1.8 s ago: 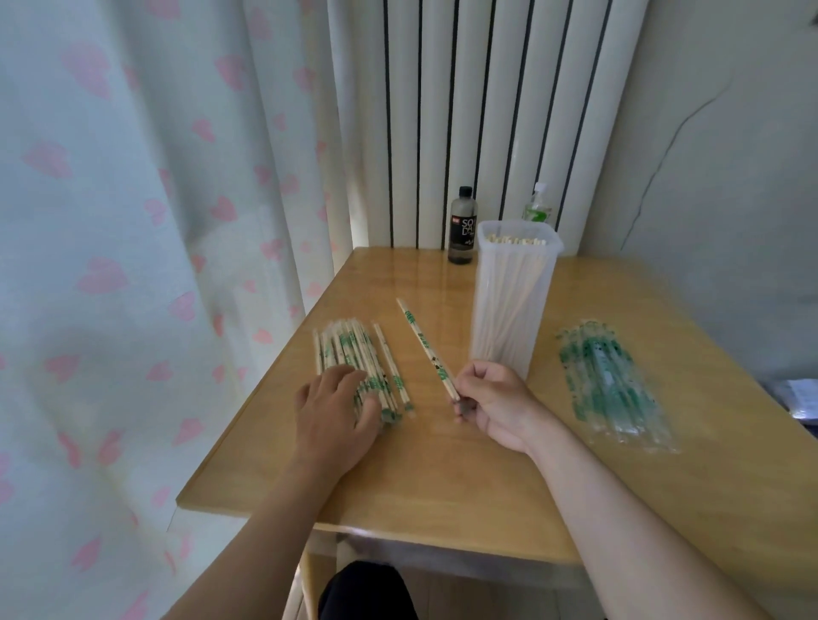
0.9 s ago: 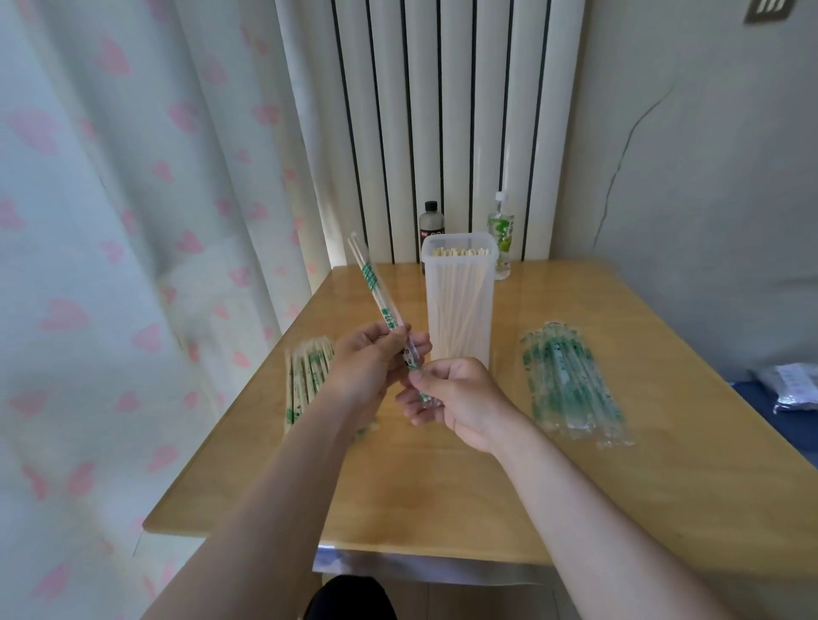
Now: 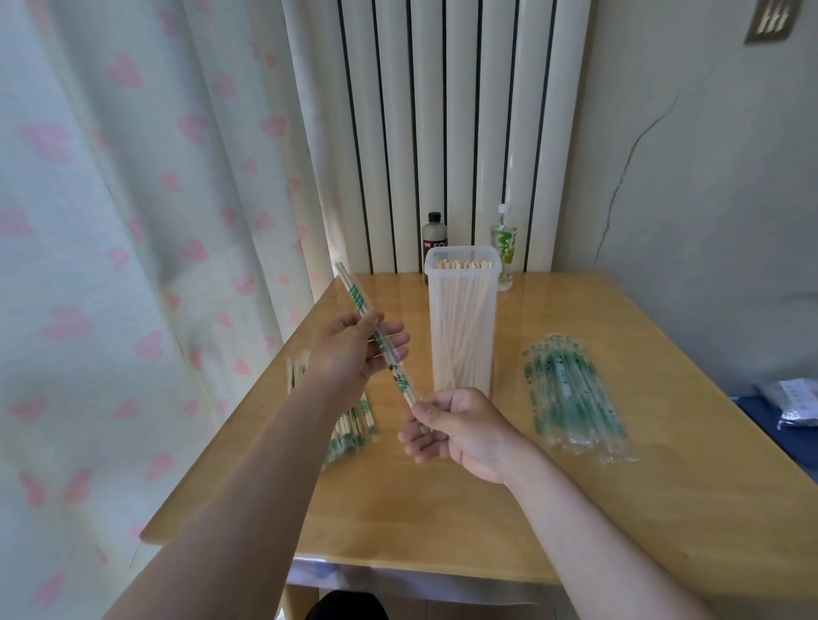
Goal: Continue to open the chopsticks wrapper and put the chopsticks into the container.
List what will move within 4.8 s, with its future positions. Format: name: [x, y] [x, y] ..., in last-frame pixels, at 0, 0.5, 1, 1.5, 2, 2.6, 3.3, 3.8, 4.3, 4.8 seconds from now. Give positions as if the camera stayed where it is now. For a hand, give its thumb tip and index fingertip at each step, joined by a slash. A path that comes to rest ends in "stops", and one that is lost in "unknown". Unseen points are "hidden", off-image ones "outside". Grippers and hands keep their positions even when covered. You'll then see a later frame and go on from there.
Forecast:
pair of wooden chopsticks: [386, 350] [390, 350] [390, 355] [396, 367] [440, 360] [514, 333] [489, 230] hidden hidden hidden
clear green-printed chopstick wrapper: [385, 348] [386, 342] [382, 341] [360, 338] [376, 343] [353, 321] [399, 312] [430, 329] [536, 308] [561, 369]
left hand: [376, 318]/[384, 322] [389, 329]/[396, 336] [382, 329]/[388, 332] [336, 309]/[345, 314] [345, 323]/[357, 328] [303, 279]/[314, 277] [401, 252]/[413, 262] [419, 270]/[428, 279] [526, 281]/[522, 301] [557, 377]/[579, 366]
right hand: [410, 412]/[404, 423] [402, 389]/[396, 402] [406, 379]/[395, 395] [444, 413]/[441, 423] [501, 369]/[499, 370] [561, 320]/[559, 327] [502, 178]/[512, 194] [491, 224]/[495, 245] [547, 317]/[548, 326] [585, 324]/[572, 320]

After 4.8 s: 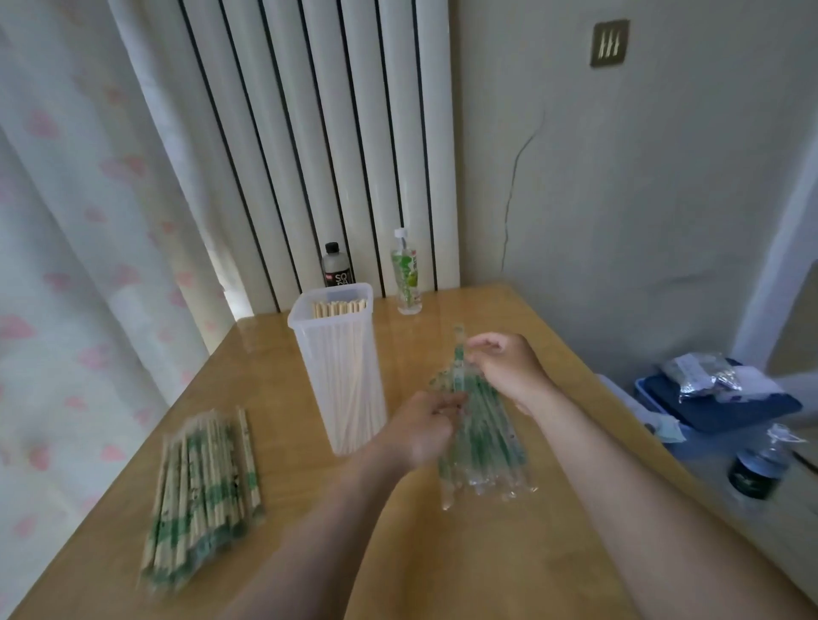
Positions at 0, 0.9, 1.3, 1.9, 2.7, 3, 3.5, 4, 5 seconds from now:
pair of wooden chopsticks: [249, 463] [249, 463] [249, 463] [249, 463] [266, 451] [253, 456] [272, 470] [312, 447] [360, 428]
clear green-printed chopstick wrapper: [249, 463] [249, 463] [249, 463] [249, 463] [266, 451] [253, 456] [269, 472] [308, 449] [328, 444]
left hand: [447, 416]/[471, 397] [451, 413]/[453, 423] [393, 425]/[400, 434] [199, 519]/[204, 494] [207, 516]/[207, 498] [204, 520]/[202, 503] [280, 468]/[269, 479] [316, 447]/[307, 461] [314, 448]/[301, 464]
right hand: [476, 350]/[464, 347] [529, 381]/[515, 384] [444, 385]/[429, 396] [250, 481]/[257, 490] [271, 473]/[270, 486] [280, 482]/[277, 479] [322, 432]/[318, 429] [362, 411]/[347, 429] [384, 404]/[364, 422]

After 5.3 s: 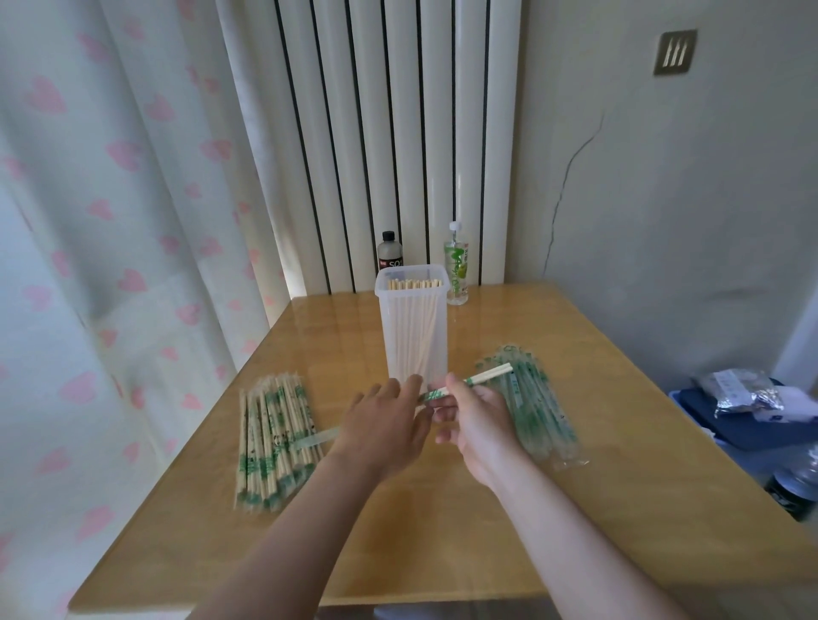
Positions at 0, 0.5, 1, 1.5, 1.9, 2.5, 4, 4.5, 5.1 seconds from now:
pair of wooden chopsticks: [422, 399] [480, 389] [524, 368] [471, 231] hidden hidden hidden hidden hidden
clear green-printed chopstick wrapper: [390, 410] [390, 409] [368, 354] [374, 294] [368, 297] [454, 361] hidden hidden hidden
left hand: [429, 404]/[420, 376] [423, 413]/[418, 406] [394, 337]/[391, 356] [378, 280]/[387, 312] [363, 303]/[377, 313] [472, 329]/[468, 329] [493, 379]/[492, 387] [307, 451]/[303, 443] [284, 469]/[280, 451]
right hand: [447, 379]/[431, 392] [536, 367]/[514, 377] [562, 355]/[549, 362] [491, 199]/[485, 213] [411, 249]/[425, 269] [462, 277]/[466, 290] [558, 378]/[558, 392] [350, 425]/[355, 451] [313, 444]/[322, 455]

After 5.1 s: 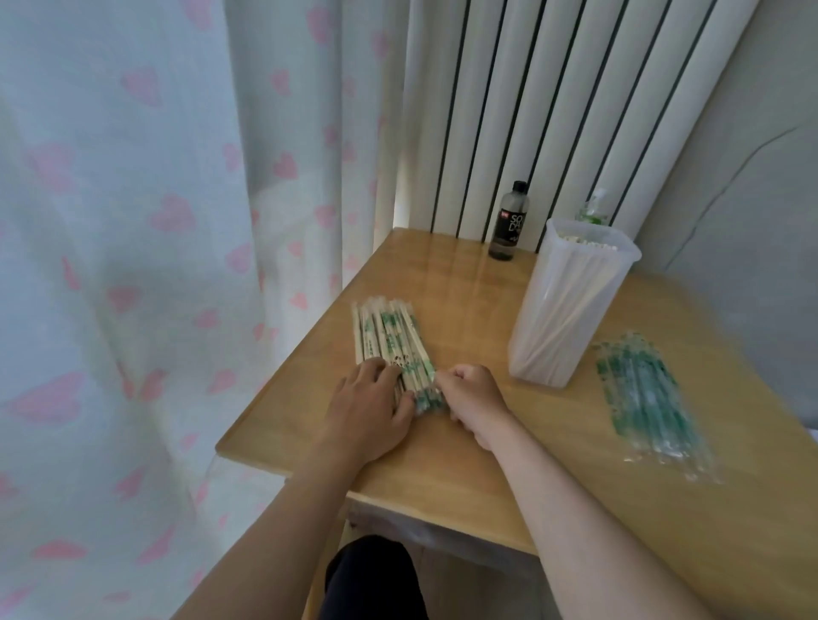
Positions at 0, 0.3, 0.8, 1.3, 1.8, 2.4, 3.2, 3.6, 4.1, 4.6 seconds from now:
pair of wooden chopsticks: [422, 354] [415, 350] [466, 367] [534, 366] [582, 367] [597, 375] [715, 411] [744, 287] [625, 224] hidden
clear green-printed chopstick wrapper: [422, 354] [415, 350] [463, 368] [529, 367] [549, 367] [553, 378] [568, 346] [576, 306] [544, 254] [567, 289]
left hand: [409, 391]/[398, 373] [408, 392]/[394, 375] [477, 369]/[462, 364] [540, 371]/[518, 372] [564, 367]/[535, 370] [585, 377]/[551, 368] [617, 333]/[581, 349] [619, 270]/[596, 297] [550, 229]/[560, 255] [582, 259]/[584, 286]
right hand: [436, 376]/[446, 389] [452, 385]/[452, 382] [543, 356]/[542, 357] [615, 340]/[570, 355] [643, 345]/[600, 359] [639, 352]/[596, 366] [797, 415]/[758, 415] outside/[787, 278] [675, 164]/[645, 202] [663, 199]/[644, 226]

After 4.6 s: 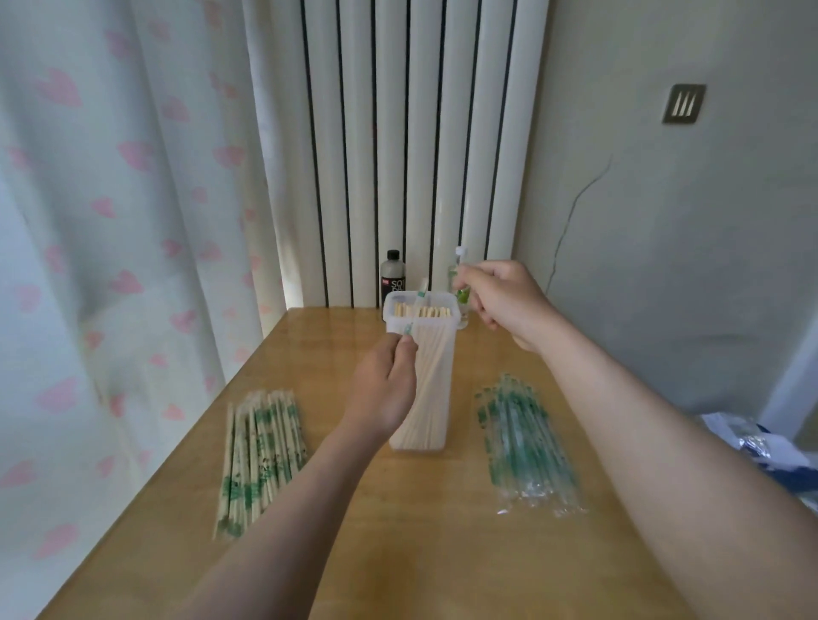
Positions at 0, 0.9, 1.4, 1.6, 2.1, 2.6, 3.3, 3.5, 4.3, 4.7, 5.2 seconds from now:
clear green-printed chopstick wrapper: [395, 364] [490, 437] [495, 450] hidden hidden hidden hidden hidden hidden hidden hidden
pair of wooden chopsticks: hidden hidden hidden hidden hidden hidden [297, 455] [298, 456] [356, 442] [366, 458] [418, 444]
clear green-printed chopstick wrapper: hidden hidden hidden hidden hidden hidden [297, 455] [298, 456] [356, 442] [366, 458] [412, 449]
left hand: [403, 333]/[416, 355] [507, 398]/[495, 402] [503, 397]/[501, 410] [503, 409]/[502, 419] [377, 445]/[378, 445] [277, 490]/[268, 475] [274, 492]/[265, 475] [274, 493]/[263, 476] [275, 491]/[263, 472] [338, 458]/[340, 431] [422, 445]/[415, 465]
right hand: [460, 269]/[456, 292] [587, 433]/[587, 449] [588, 434]/[592, 450] [586, 432]/[586, 445] [413, 434]/[420, 456] [291, 486]/[317, 494] [322, 490]/[319, 483] [319, 483]/[312, 477] [407, 454]/[409, 463] [418, 450]/[413, 466] [444, 417]/[434, 416]

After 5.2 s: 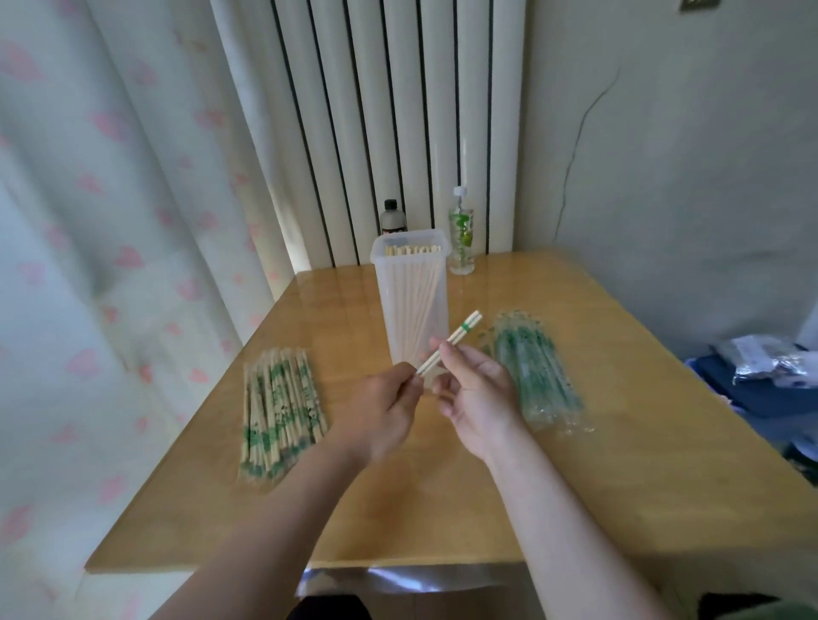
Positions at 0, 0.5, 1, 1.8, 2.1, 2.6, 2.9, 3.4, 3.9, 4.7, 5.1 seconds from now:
pair of wooden chopsticks: [414, 377] [452, 362] [447, 366] [501, 354] [517, 348] [486, 193] [415, 241] hidden hidden hidden hidden
clear green-printed chopstick wrapper: [409, 382] [429, 380] [424, 381] [388, 373] [365, 347] [346, 294] [335, 294] [353, 303] [486, 336] [497, 383] hidden
left hand: [418, 377]/[414, 397] [431, 378]/[429, 398] [415, 386]/[413, 407] [430, 356]/[411, 372] [391, 313]/[382, 342] [355, 245]/[373, 272] [342, 258]/[359, 274] [363, 272]/[381, 289] [501, 309]/[511, 321] [515, 327]/[514, 337] [496, 341]/[499, 349]
right hand: [437, 349]/[427, 350] [459, 347]/[454, 351] [463, 349]/[459, 350] [562, 338]/[550, 342] [583, 337]/[571, 343] [550, 147]/[540, 160] [425, 189]/[427, 210] [441, 208]/[420, 215] [555, 240]/[547, 252] [595, 359]/[591, 363] [570, 334]/[559, 339]

